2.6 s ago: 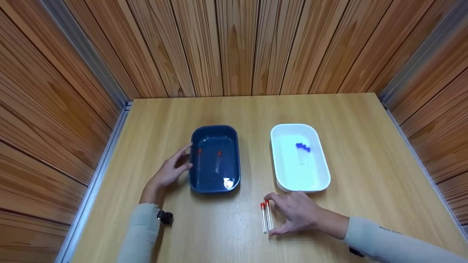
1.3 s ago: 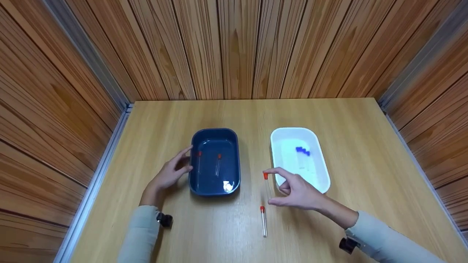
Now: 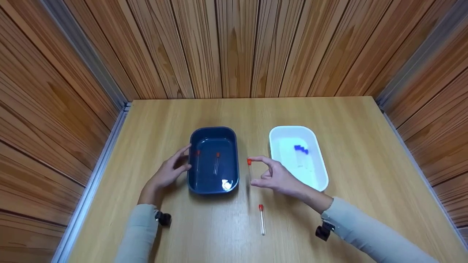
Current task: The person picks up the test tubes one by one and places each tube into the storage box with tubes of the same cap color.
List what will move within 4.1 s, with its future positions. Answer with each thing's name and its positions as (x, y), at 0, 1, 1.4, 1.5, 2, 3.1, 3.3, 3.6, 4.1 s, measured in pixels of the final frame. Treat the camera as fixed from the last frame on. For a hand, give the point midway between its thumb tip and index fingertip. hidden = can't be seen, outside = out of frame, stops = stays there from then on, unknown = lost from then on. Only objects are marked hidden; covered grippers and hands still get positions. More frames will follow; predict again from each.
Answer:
clear test tube with red cap: (250, 171) (229, 156) (216, 156) (214, 155) (208, 150) (203, 151) (203, 153) stops
right hand: (252, 171) (231, 155) (219, 155) (216, 155) (210, 150) (205, 151) (205, 152) (205, 155) (204, 157)

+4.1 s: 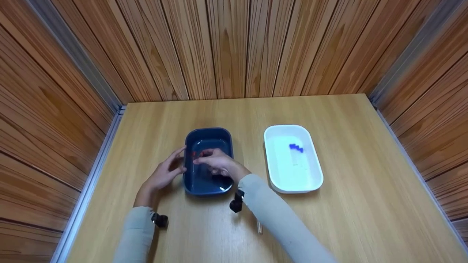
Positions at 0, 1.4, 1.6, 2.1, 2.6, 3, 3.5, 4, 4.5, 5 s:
right hand: (200, 158) (203, 160) (204, 159) (203, 151) (203, 157) (206, 159) (215, 167) (222, 176) (236, 193) (245, 202)

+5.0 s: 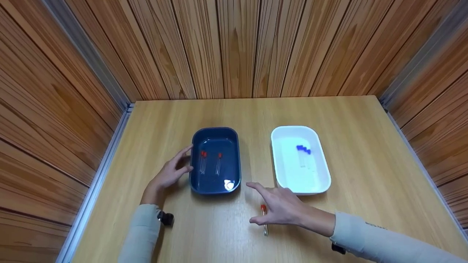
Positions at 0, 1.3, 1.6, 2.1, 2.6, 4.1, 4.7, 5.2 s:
clear test tube with red cap: (265, 220) (265, 220) (265, 218) (264, 218) (262, 214) (255, 184) (252, 169) (248, 160)
right hand: (250, 203) (264, 221) (266, 222) (266, 222) (263, 216) (257, 184) (254, 170) (248, 160)

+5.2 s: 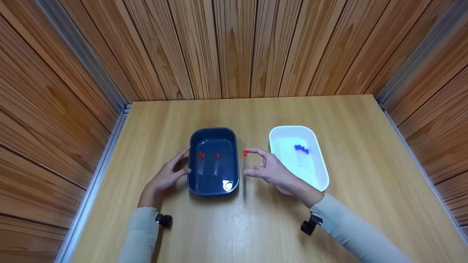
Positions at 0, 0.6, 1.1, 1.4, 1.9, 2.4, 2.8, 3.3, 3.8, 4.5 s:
clear test tube with red cap: (246, 161) (232, 157) (218, 156) (213, 156) (209, 149) (204, 148) (204, 153) stops
right hand: (247, 161) (232, 156) (220, 156) (215, 154) (211, 149) (206, 148) (206, 153) (205, 157) stops

